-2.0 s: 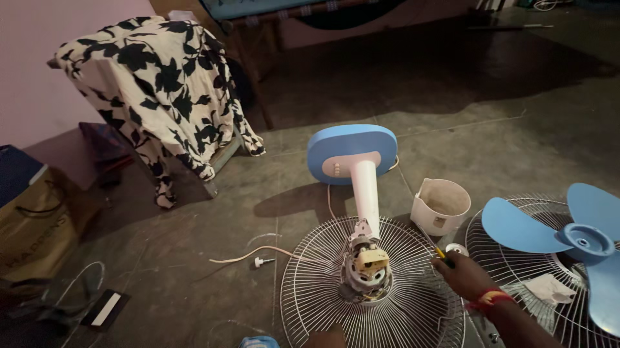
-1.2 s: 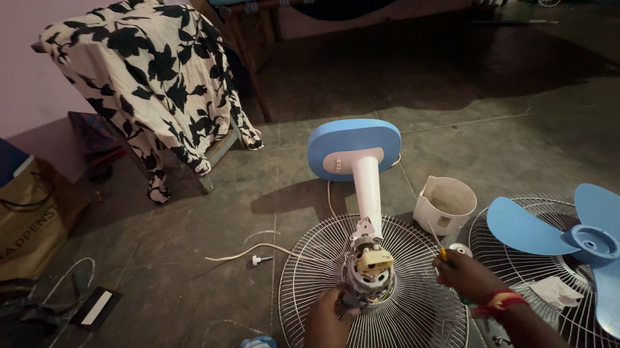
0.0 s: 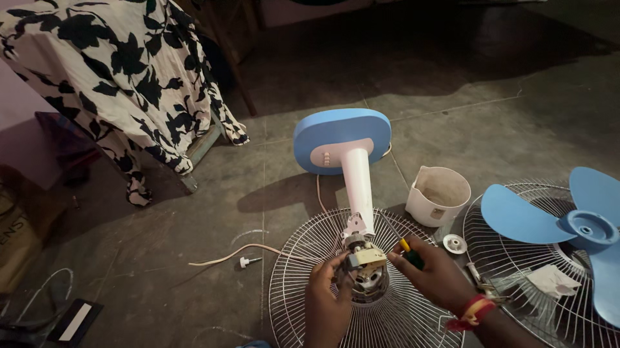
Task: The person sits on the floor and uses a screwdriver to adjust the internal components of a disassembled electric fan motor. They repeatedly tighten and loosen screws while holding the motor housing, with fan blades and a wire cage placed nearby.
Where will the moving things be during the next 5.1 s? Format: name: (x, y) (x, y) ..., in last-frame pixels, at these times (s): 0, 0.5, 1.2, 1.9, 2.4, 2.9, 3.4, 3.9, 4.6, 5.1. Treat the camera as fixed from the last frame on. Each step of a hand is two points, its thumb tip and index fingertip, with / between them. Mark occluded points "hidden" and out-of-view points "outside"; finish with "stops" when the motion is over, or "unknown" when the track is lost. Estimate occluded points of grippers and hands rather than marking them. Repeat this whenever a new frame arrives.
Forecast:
green and yellow screwdriver: (406, 246) (396, 252) (398, 255) (396, 254) (399, 254) (379, 313) (494, 206) (498, 315) (511, 254) (526, 250)
right hand: (394, 256)/(397, 256) (388, 261)/(380, 251) (387, 263)/(382, 253) (388, 263)/(381, 252) (390, 265)/(393, 259) (383, 310)/(380, 323) (479, 204)/(469, 216) (513, 335)/(509, 324) (502, 270)/(508, 258) (512, 267)/(525, 250)

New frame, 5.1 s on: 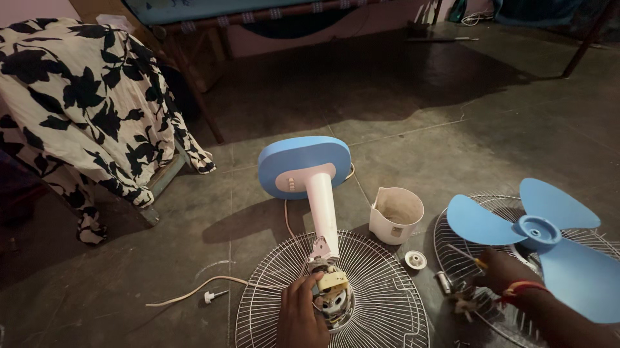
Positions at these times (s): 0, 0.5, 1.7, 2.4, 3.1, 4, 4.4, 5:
green and yellow screwdriver: (480, 263) (491, 263) (493, 293) outside (445, 254) (436, 258) (443, 259) (390, 286)
table fan with blue base, exposed motor and rear grille: (330, 292) (330, 292) (330, 292) (330, 292) (323, 293) (317, 292) (320, 292) (321, 303)
small gray capacitor: (316, 288) (317, 288) (319, 286) (316, 284) (311, 291) (304, 292) hidden hidden
round white blade cap: (416, 260) (416, 260) (416, 260) (416, 260) (416, 260) (424, 256) (424, 259) (444, 264)
small white cylindrical pin: (444, 282) (425, 289) stops
left hand: (316, 305)/(319, 274) (318, 300)/(319, 274) (317, 309)/(320, 271) (316, 303)/(317, 270) (323, 295)/(315, 271) (309, 306)/(309, 274) (317, 293)/(310, 273) (312, 312)/(307, 284)
right hand: (471, 280)/(480, 263) (481, 281)/(490, 275) (495, 315)/(498, 312) outside/(484, 337) (431, 249)/(445, 266) (425, 263)/(429, 269) (431, 271)/(438, 273) (375, 314)/(392, 277)

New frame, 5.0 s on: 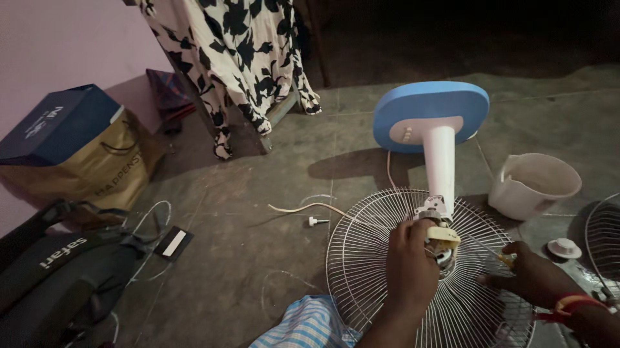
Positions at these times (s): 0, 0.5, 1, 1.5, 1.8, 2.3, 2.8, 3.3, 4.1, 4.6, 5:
green and yellow screwdriver: (507, 260) (552, 235) (584, 240) (587, 261) (543, 301) (588, 269) outside outside (608, 315) (616, 330) (601, 335)
table fan with blue base, exposed motor and rear grille: (439, 246) (439, 240) (410, 228) (395, 216) (377, 217) (413, 227) (460, 227) (451, 246) (447, 247) stops
small gray capacitor: hidden hidden hidden (369, 211) (351, 214) (389, 223) (441, 226) (434, 240) (429, 240) stops
left hand: (427, 250)/(429, 225) (424, 237)/(428, 219) (383, 229)/(402, 203) (369, 224)/(376, 193) (355, 220)/(356, 190) (391, 233)/(393, 201) (443, 238)/(443, 212) (435, 249)/(438, 224) (431, 254)/(434, 223) (434, 250)/(434, 224) (430, 255)/(432, 224)
right hand: (481, 280)/(509, 253) (521, 235)/(540, 233) (554, 235)/(564, 246) (561, 260)/(575, 272) (527, 301)/(543, 308) (574, 264)/(575, 277) (619, 240)/outside outside (600, 340)/(617, 344) (612, 342)/(618, 346) outside

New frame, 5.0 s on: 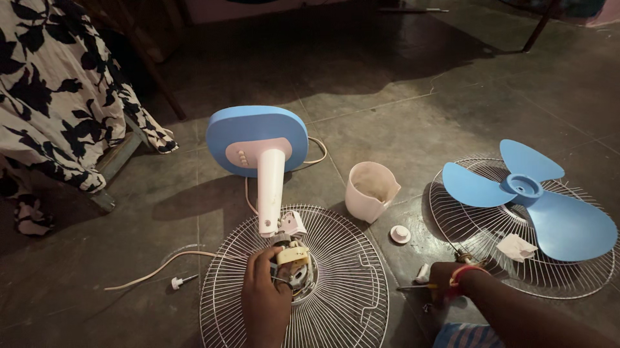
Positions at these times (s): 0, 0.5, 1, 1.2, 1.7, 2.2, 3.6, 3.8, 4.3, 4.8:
green and yellow screwdriver: (431, 286) (426, 278) (478, 228) (484, 233) (506, 265) (513, 292) stops
left hand: (281, 281)/(275, 249) (287, 270)/(277, 249) (286, 271)/(278, 248) (287, 268)/(279, 247) (289, 269)/(280, 247) (288, 268)/(279, 249) (287, 259)/(276, 246) (288, 261)/(276, 247) (289, 267)/(279, 249) (292, 265)/(282, 249)
right hand: (438, 303)/(442, 299) (434, 299)/(428, 294) (459, 242)/(469, 242) (469, 254)/(477, 241) (511, 267)/(510, 256) (492, 298)/(491, 273) (391, 324)/(396, 319) (390, 329)/(397, 323) (398, 291)/(405, 288) (498, 279)/(503, 276)

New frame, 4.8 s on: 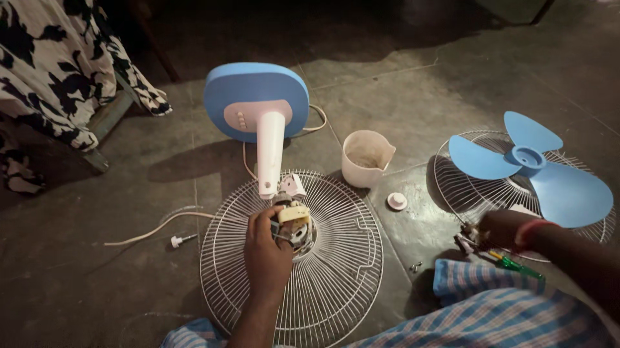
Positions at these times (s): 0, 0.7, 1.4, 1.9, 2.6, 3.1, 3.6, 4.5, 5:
green and yellow screwdriver: (498, 257) (513, 264) (327, 230) (322, 237) stops
left hand: (287, 226)/(278, 210) (290, 236)/(281, 217) (288, 252)/(278, 230) (283, 243)/(265, 218) (282, 235)/(275, 214) (285, 240)/(280, 219) (285, 238)/(276, 219) (288, 242)/(281, 222) (287, 243)/(281, 225)
right hand: (482, 244)/(487, 242) (466, 230)/(476, 229) (337, 232)/(344, 229) (341, 208)/(330, 209) (320, 216)/(304, 211) (330, 215)/(312, 212) (325, 217)/(320, 211) (296, 255)/(299, 249) (293, 248)/(307, 238)

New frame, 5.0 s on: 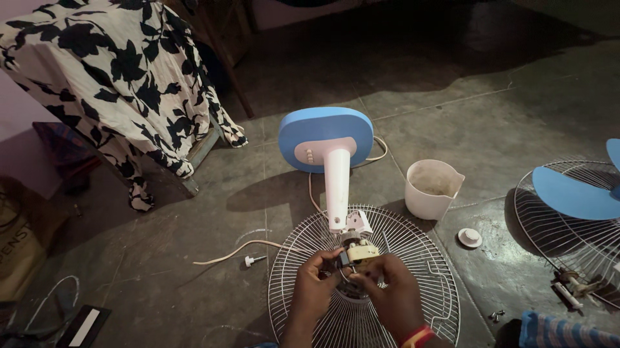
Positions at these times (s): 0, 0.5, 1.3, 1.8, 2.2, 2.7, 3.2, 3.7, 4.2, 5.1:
green and yellow screwdriver: (401, 275) (401, 275) (401, 275) (401, 275) (401, 275) (401, 275) (401, 275) (401, 275) (410, 271) (442, 248)
small gray capacitor: (344, 258) (344, 258) (343, 256) (343, 256) (342, 256) (343, 256) (332, 286) hidden hidden hidden
left hand: (349, 271)/(343, 253) (345, 273)/(343, 252) (347, 271)/(341, 253) (347, 271)/(341, 252) (346, 271)/(340, 253) (347, 270)/(341, 253) (339, 300)/(327, 281) (346, 318)/(328, 280) (340, 283)/(306, 245) (358, 256)/(354, 246)
right hand: (355, 277)/(369, 268) (351, 276)/(366, 241) (352, 277)/(367, 240) (352, 276)/(369, 244) (353, 278)/(376, 247) (355, 282)/(361, 272) (451, 219)/(457, 215) (463, 273)/(468, 274) (396, 291)/(405, 271) (410, 308)/(398, 263)

